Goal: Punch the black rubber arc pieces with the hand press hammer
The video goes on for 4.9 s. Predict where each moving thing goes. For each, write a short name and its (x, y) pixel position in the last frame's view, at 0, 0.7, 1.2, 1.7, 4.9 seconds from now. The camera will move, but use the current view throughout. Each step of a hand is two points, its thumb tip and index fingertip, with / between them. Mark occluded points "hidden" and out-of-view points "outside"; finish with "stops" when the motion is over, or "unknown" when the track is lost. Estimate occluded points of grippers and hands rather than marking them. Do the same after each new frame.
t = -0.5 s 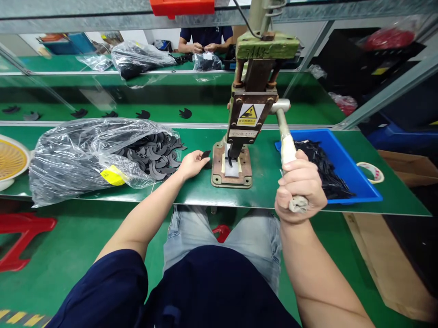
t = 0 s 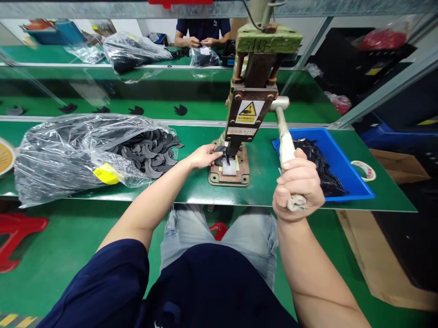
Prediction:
tape-wrapped press lever: (287, 150) (291, 146) (362, 78) stops
black rubber arc piece: (220, 149) (220, 159) (215, 165) (227, 195) (198, 111)
black rubber arc piece: (228, 159) (228, 158) (228, 168) (241, 188) hidden
left hand: (225, 154)/(220, 155) (227, 154)/(221, 158) (225, 166)/(214, 172) (240, 186)/(228, 191) (207, 189)/(209, 191)
right hand: (280, 187)/(281, 192) (288, 183)/(289, 184) (257, 168)/(260, 159) (234, 193)/(236, 190) (312, 169)/(311, 164)

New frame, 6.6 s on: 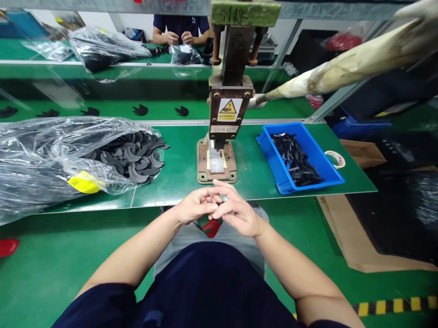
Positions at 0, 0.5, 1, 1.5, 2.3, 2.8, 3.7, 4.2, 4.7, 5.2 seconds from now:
tape-wrapped press lever: (332, 73) (324, 78) (273, 140) (268, 144) stops
black rubber arc piece: hidden hidden hidden hidden (185, 151) (190, 156) (211, 156) (215, 156) stops
thin black plastic strip: (220, 200) (216, 153) (214, 153) hidden hidden hidden hidden hidden hidden hidden
left hand: (217, 206)/(219, 199) (209, 156)/(211, 156) (211, 156)/(215, 157) (165, 145)/(164, 137) (183, 150)/(180, 141) (196, 151)/(190, 151) (218, 154)/(212, 153) (197, 162)/(199, 160) (143, 174)/(129, 169) (177, 163)/(171, 170)

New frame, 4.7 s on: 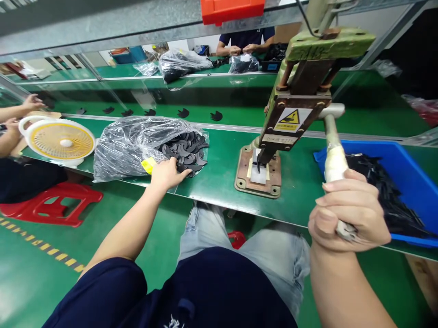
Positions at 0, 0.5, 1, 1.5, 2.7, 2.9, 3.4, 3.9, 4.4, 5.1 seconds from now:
tape-wrapped press lever: (335, 164) (335, 166) (336, 165) (336, 165) (335, 166) (335, 166) (378, 147) outside stops
black rubber arc piece: (259, 166) (259, 166) (259, 166) (259, 166) (259, 166) (259, 166) (259, 167) (257, 186) (262, 203) (259, 202)
black rubber arc piece: hidden (217, 168) (249, 158) (251, 157) (252, 158) (252, 158) (250, 160) (246, 185) (250, 200) (250, 200)
left hand: (188, 171)/(178, 164) (219, 166)/(212, 172) (251, 164)/(248, 163) (255, 163)/(247, 165) (253, 164)/(250, 165) (254, 165)/(250, 166) (255, 164)/(250, 166) (253, 185)/(243, 189) (262, 200)/(254, 204) (256, 202)/(244, 189)
right hand: (316, 208)/(322, 214) (322, 211)/(322, 215) (321, 210)/(322, 216) (322, 210)/(322, 215) (320, 210)/(323, 216) (322, 210)/(323, 215) (393, 194)/outside (263, 194)/(266, 186) (256, 204)/(256, 199) (258, 211)/(256, 206)

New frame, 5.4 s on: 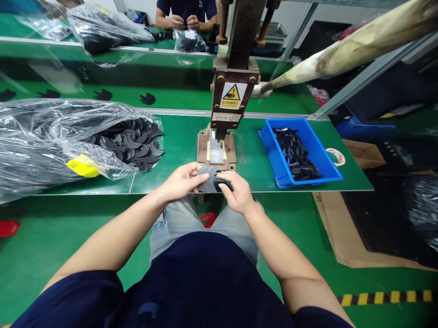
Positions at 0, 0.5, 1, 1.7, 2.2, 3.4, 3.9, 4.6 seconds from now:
black rubber arc piece: (207, 178) (186, 169) (186, 133) (188, 97) stops
thin black plastic strip: hidden hidden hidden hidden hidden hidden (299, 154) (274, 207)
left hand: (209, 173)/(202, 173) (185, 166)/(178, 169) (187, 128)/(180, 132) (193, 149)/(189, 150) (195, 158)/(193, 160) (181, 153)/(185, 153) (182, 153)/(186, 153) (217, 197)/(202, 177)
right hand: (224, 184)/(222, 175) (218, 208)/(214, 203) (242, 176)/(244, 181) (244, 175)/(246, 182) (249, 171)/(249, 168) unknown

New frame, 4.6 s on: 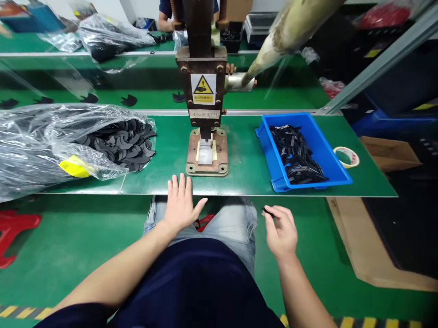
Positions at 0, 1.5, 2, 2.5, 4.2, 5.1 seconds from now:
thin black plastic strip: (268, 212) (325, 231) (278, 216) (244, 201) (211, 193) (224, 196)
left hand: (206, 200)/(192, 178) (280, 207)/(295, 223) (202, 205)/(206, 184) (74, 235)/(75, 245) unknown
right hand: (265, 217)/(265, 208) (320, 232)/(328, 231) (278, 219)/(282, 217) (242, 207)/(244, 201) (209, 200)/(211, 195) (222, 201)/(225, 194)

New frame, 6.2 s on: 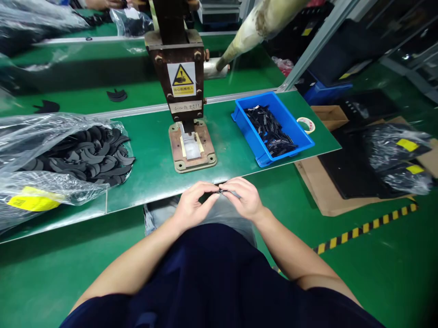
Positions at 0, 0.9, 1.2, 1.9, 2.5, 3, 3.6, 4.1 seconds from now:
tape-wrapped press lever: (257, 27) (257, 27) (270, 53) (241, 115) (240, 116) stops
black rubber arc piece: hidden hidden hidden hidden hidden (135, 130) (185, 143) (186, 142)
thin black plastic strip: (220, 190) (189, 138) (190, 137) hidden hidden hidden hidden hidden
left hand: (219, 196)/(219, 191) (184, 140)/(188, 139) (185, 142)/(191, 140) (134, 142)/(133, 137) (122, 138)/(116, 130) (139, 129)/(134, 133) (190, 134)/(181, 139) (194, 138)/(187, 137)

